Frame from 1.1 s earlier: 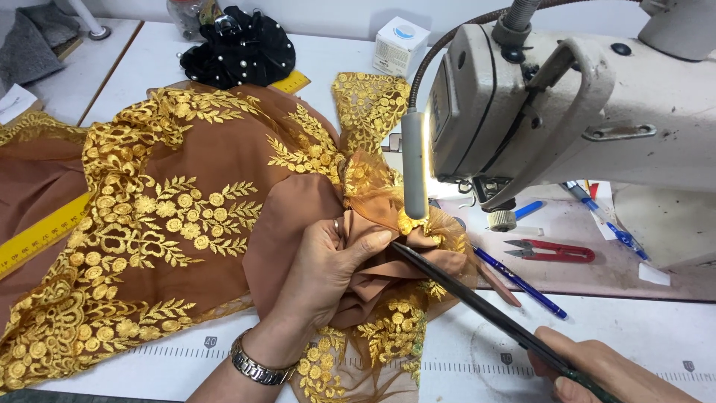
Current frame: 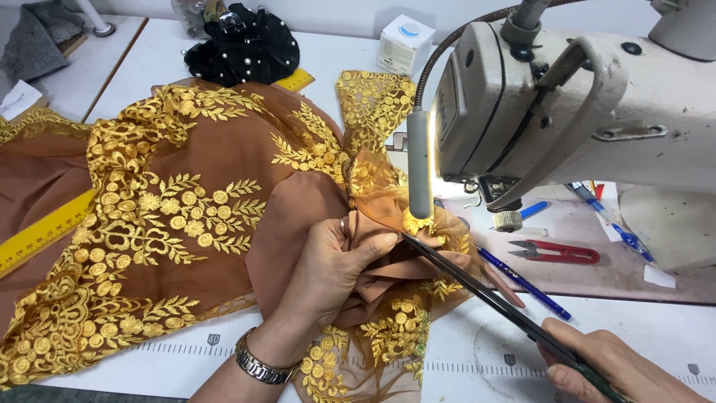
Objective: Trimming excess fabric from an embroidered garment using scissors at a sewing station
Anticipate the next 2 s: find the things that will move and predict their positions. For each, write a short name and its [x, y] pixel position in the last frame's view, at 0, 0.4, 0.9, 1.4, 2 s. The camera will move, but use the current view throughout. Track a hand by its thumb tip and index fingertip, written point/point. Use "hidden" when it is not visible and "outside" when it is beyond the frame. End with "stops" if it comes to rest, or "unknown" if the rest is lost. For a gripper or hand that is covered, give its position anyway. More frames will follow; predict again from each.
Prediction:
large black tailor scissors: [518, 320] [520, 313] [527, 308] stops
left hand: [393, 236]/[373, 249] [391, 237]/[374, 246] [388, 231]/[358, 247] [389, 233]/[371, 247] [388, 234]/[363, 249]
right hand: [544, 370]/[536, 359] [546, 363]/[552, 360] [565, 349]/[545, 353] [555, 353]/[551, 361] [561, 356]/[563, 365]

